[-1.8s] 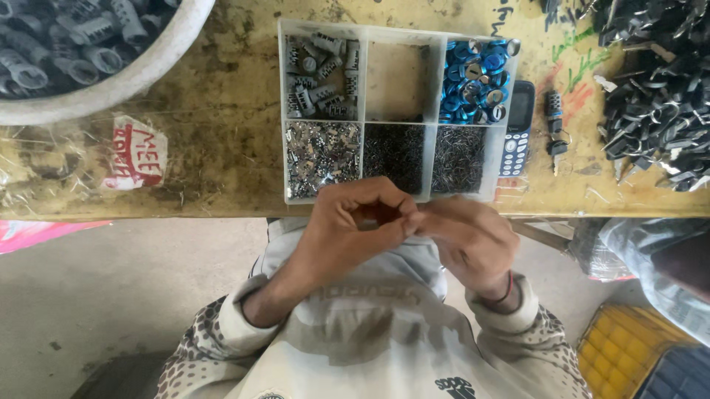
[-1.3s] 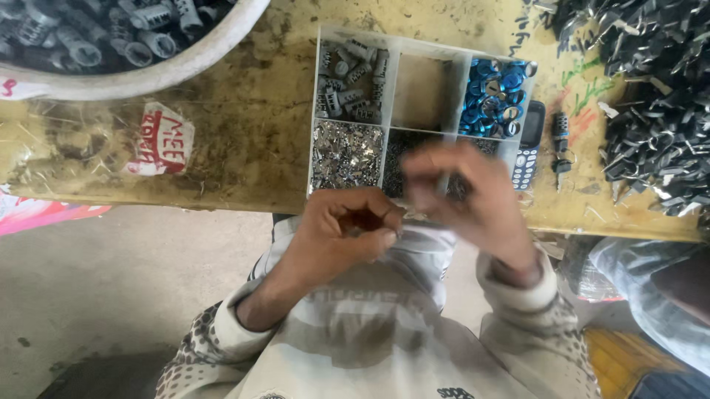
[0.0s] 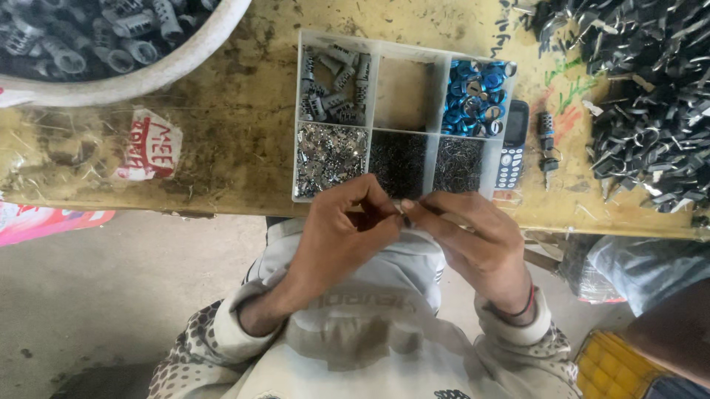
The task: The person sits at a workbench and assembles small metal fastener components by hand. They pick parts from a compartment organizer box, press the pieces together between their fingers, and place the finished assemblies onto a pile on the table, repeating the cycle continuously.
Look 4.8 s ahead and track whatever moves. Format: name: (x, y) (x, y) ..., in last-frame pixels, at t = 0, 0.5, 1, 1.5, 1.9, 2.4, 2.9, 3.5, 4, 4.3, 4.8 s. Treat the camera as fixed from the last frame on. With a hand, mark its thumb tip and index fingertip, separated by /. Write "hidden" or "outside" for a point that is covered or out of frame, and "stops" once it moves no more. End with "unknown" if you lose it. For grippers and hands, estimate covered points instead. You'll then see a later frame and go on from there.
lock cylinder with black keys: (547, 143) (547, 143) (547, 143) (547, 143) (547, 143) (547, 143) (547, 143) (438, 191) (439, 263) hidden hidden
grey slotted lock cylinder: (402, 213) (382, 203) (402, 208) (407, 201) (419, 212) (407, 217) (395, 222) (428, 216) hidden hidden hidden
blue metal cap: hidden hidden hidden (509, 120) (429, 213) (416, 227) (402, 226) (435, 220) hidden hidden hidden
left hand: (395, 220)/(386, 219) (387, 210)/(383, 201) (394, 211)/(400, 208) (399, 206)/(404, 199) (402, 229)/(412, 215) (409, 249)/(424, 230) (395, 234)/(399, 211) (419, 222)/(428, 197) (415, 271)/(415, 258) (353, 193)/(348, 187) (334, 185)/(329, 181)
right hand: (424, 229)/(414, 207) (442, 188)/(435, 159) (495, 96)/(505, 86) (495, 133)/(494, 121) (444, 222)/(432, 204) (425, 231)/(428, 204) (548, 176)/(566, 167) (452, 213)/(500, 202) (457, 310)/(437, 252) (497, 163)/(508, 142) (408, 188)/(405, 174)

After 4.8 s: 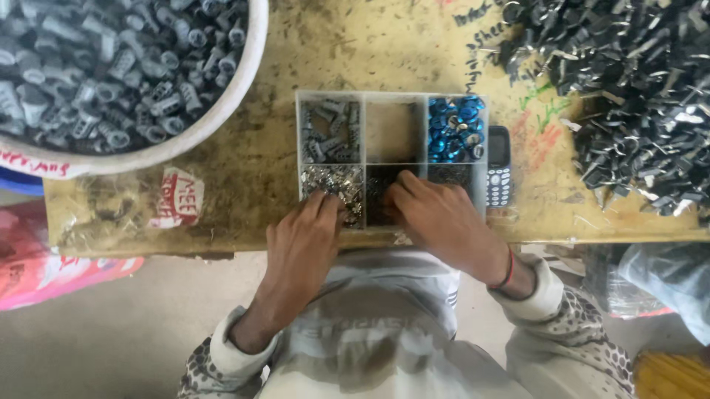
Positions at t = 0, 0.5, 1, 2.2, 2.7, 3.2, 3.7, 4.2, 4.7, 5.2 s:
left hand: (339, 217)/(334, 214) (336, 211)/(326, 205) (382, 224)/(388, 210) (375, 215)/(379, 201) (373, 211)/(375, 198) (390, 225)/(390, 211) (389, 220)/(394, 208) (391, 220)/(394, 210) (396, 215)/(402, 209) (386, 229)/(388, 221)
right hand: (403, 214)/(399, 202) (406, 202)/(405, 193) (413, 222)/(409, 219) (398, 218)/(395, 207) (398, 213)/(398, 200) (410, 217)/(415, 189) (453, 205)/(454, 195) (455, 199)/(452, 191) (417, 227)/(422, 216) (402, 233)/(402, 223)

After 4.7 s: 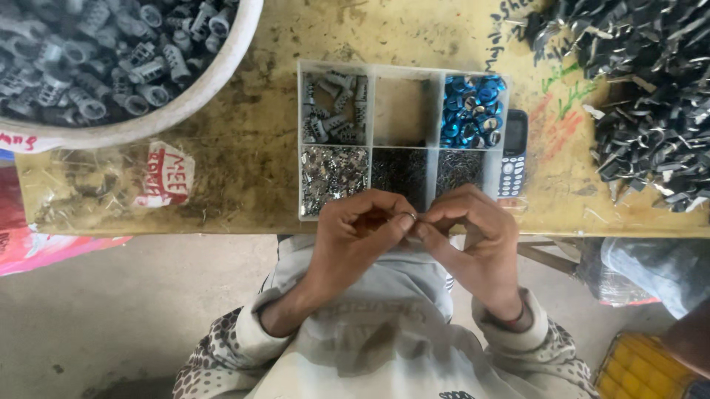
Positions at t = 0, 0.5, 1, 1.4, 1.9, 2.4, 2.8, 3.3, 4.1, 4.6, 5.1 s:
grey slotted lock cylinder: hidden hidden hidden hidden (392, 231) (397, 237) (401, 234) (395, 216) (417, 228) (424, 232) (405, 223)
blue metal cap: hidden hidden hidden hidden hidden hidden hidden hidden (483, 182) (437, 231) (417, 222)
left hand: (404, 219)/(410, 212) (393, 234)/(395, 226) (366, 242)/(370, 237) (349, 230)/(353, 221) (381, 239)/(371, 239) (393, 240)/(388, 241) (393, 237)/(383, 241) (387, 227)/(389, 223) (406, 238)/(416, 227) (404, 257)/(410, 241) (417, 256)/(417, 223)
right hand: (424, 230)/(431, 220) (409, 238)/(411, 230) (343, 119)/(351, 104) (373, 193)/(363, 173) (397, 231)/(392, 210) (429, 246)/(406, 226) (429, 235)/(412, 219) (414, 235)/(407, 216) (487, 182)/(481, 173) (450, 247)/(433, 221) (427, 245)/(421, 217)

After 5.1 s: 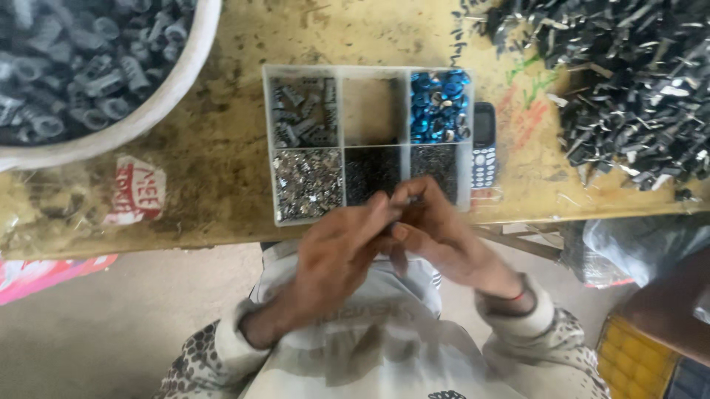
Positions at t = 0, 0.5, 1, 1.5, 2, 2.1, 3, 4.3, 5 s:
grey slotted lock cylinder: (379, 212) (358, 204) (418, 174) (475, 146) (529, 120) stops
blue metal cap: (391, 211) (369, 202) (425, 176) (478, 152) (529, 128) stops
black-headed keys on a ring: hidden (568, 67) (418, 221) (475, 178) (526, 141) (517, 143) stops
left hand: (391, 245)/(387, 212) (363, 211)/(365, 192) (407, 230)/(411, 209) (388, 253)/(400, 239) (324, 200)/(319, 185) (309, 203)/(311, 190) (305, 216)/(298, 206) (384, 226)/(388, 209) (368, 228)/(372, 216)
right hand: (401, 234)/(394, 207) (569, 66)/(575, 56) (432, 230)/(422, 192) (432, 258)/(394, 217) (523, 160)/(540, 127) (508, 162)/(519, 139) (380, 195)/(380, 184) (411, 228)/(412, 214) (443, 183)/(447, 175)

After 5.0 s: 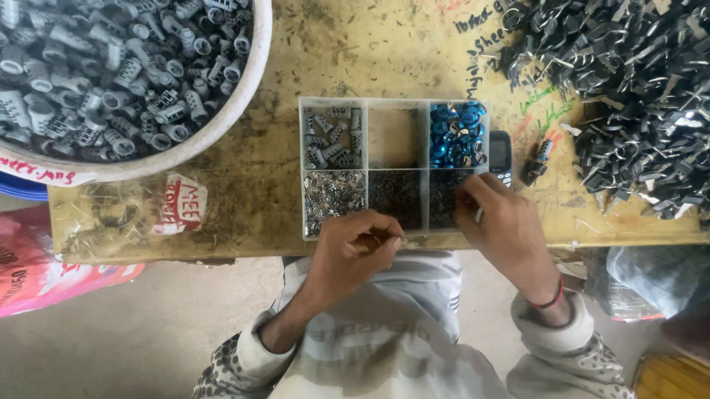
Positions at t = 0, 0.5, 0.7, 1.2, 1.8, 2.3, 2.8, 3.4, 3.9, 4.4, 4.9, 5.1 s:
grey slotted lock cylinder: hidden hidden hidden hidden (329, 128) (360, 172) (393, 218) (395, 241) (401, 248) (406, 226) (424, 232) (423, 235)
blue metal cap: hidden hidden hidden hidden hidden hidden hidden hidden hidden (462, 177) (439, 231) (431, 234)
left hand: (393, 244)/(396, 233) (405, 256)/(415, 250) (405, 262)/(415, 254) (395, 277)/(401, 271) (369, 241)/(373, 239) (348, 239)/(354, 234) (368, 239)/(370, 236) (387, 251)/(382, 248) (396, 256)/(400, 246) (399, 237)/(403, 230) (411, 259)/(415, 243) (417, 255)/(414, 245)
right hand: (463, 204)/(467, 197) (424, 270)/(420, 257) (426, 271)/(423, 262) (410, 273)/(404, 264) (334, 139)/(328, 121) (375, 192)/(371, 174) (400, 237)/(393, 199) (427, 245)/(406, 234) (448, 186)/(441, 176) (462, 192)/(466, 168) (447, 231)/(440, 220) (445, 235)/(450, 227)

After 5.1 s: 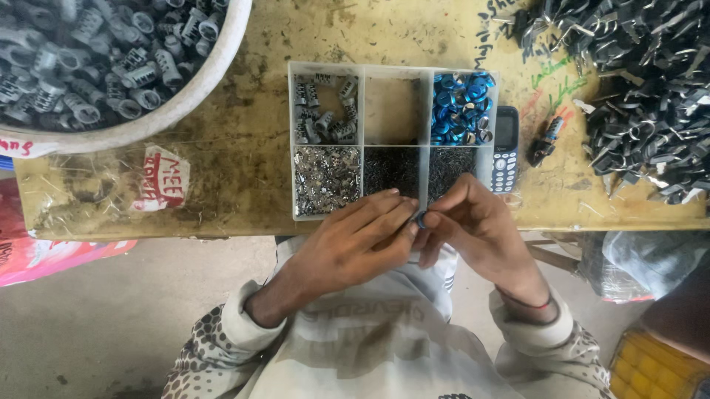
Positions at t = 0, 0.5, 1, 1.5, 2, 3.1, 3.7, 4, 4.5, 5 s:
grey slotted lock cylinder: (554, 129) (554, 129) (539, 135) (553, 149) hidden hidden hidden hidden hidden hidden
blue metal cap: (550, 137) (550, 137) (556, 146) (562, 156) hidden hidden hidden hidden hidden hidden
black-headed keys on a ring: (541, 150) (541, 150) (531, 156) (585, 164) (443, 239) (454, 274) hidden hidden hidden hidden
grey slotted lock cylinder: (412, 221) (402, 222) (392, 223) (416, 228) (419, 243) (424, 287) hidden hidden hidden hidden
blue metal cap: (422, 219) (413, 221) (402, 225) (427, 229) (429, 245) (437, 290) (430, 285) hidden hidden hidden
left hand: (405, 242)/(401, 232) (406, 234)/(407, 217) (400, 233)/(402, 212) (425, 239)/(428, 216) (420, 255)/(434, 231) (423, 304)/(438, 280) (420, 300)/(431, 273) (409, 296)/(412, 265) (328, 217)/(326, 195) (329, 203)/(326, 181)
right hand: (437, 221)/(442, 212) (414, 230)/(421, 211) (539, 161)/(557, 152) (640, 166)/(634, 167) (470, 249)/(455, 239) (467, 277)/(470, 281) (439, 293)/(438, 249) (438, 311)/(416, 239) (413, 201)/(409, 194) (388, 196)/(394, 187)

